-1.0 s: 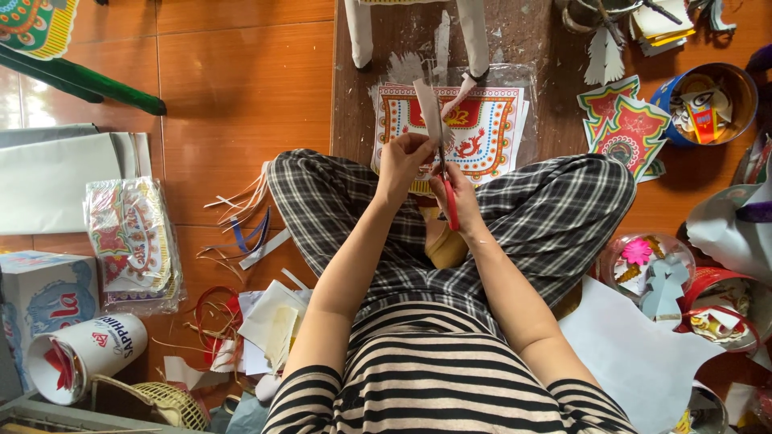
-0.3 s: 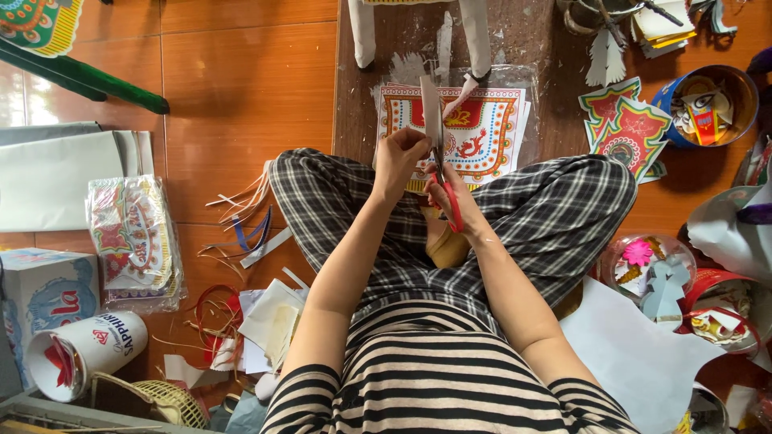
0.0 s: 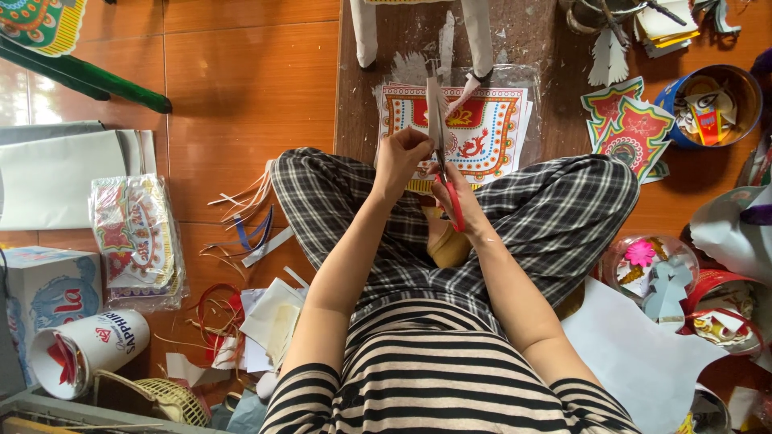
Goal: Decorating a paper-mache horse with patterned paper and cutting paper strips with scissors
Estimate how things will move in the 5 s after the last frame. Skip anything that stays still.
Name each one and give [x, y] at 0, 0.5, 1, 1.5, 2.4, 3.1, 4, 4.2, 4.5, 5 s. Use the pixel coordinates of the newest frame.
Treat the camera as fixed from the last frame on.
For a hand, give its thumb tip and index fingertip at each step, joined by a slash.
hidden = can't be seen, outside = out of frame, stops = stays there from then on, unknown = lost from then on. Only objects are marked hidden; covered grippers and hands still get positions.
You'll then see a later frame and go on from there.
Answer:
red-handled scissors: [445, 176] [448, 174] [443, 175] [446, 173] [444, 175] [470, 132] [450, 148] [436, 159] stops
gray fringed paper piece: [435, 108] [441, 110] [434, 107] [436, 108] [442, 110] [435, 114] [394, 103] [392, 100] [410, 116] [413, 116]
left hand: [431, 145]/[431, 144] [432, 144]/[430, 144] [433, 141]/[432, 142] [436, 142]/[435, 143] [431, 149]/[431, 147] [432, 145]/[430, 143] [393, 110]/[386, 109] [394, 109]/[386, 109] [411, 122]/[403, 118] [410, 123]/[406, 122]
right hand: [429, 183]/[426, 173] [432, 178]/[431, 172] [427, 180]/[427, 169] [430, 176]/[430, 172] [429, 182]/[427, 175] [440, 145]/[449, 132] [437, 148]/[437, 135] [421, 164]/[423, 154] [414, 167]/[421, 154] [424, 175]/[421, 163]

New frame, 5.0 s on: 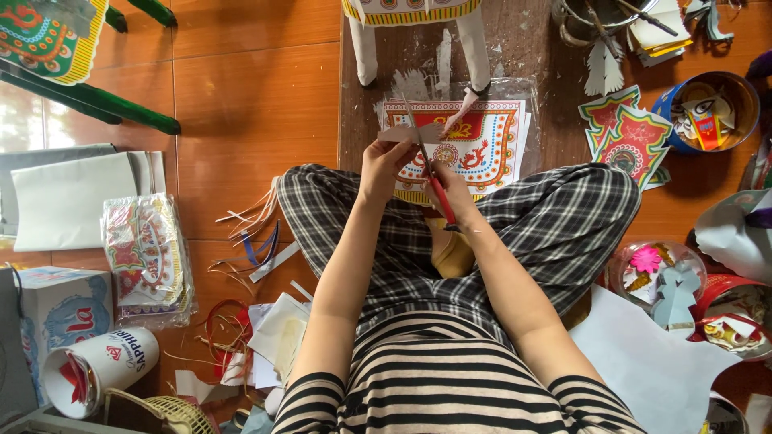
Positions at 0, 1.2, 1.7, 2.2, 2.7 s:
gray fringed paper piece: [411, 133] [414, 129] [440, 142] [438, 143] [438, 149]

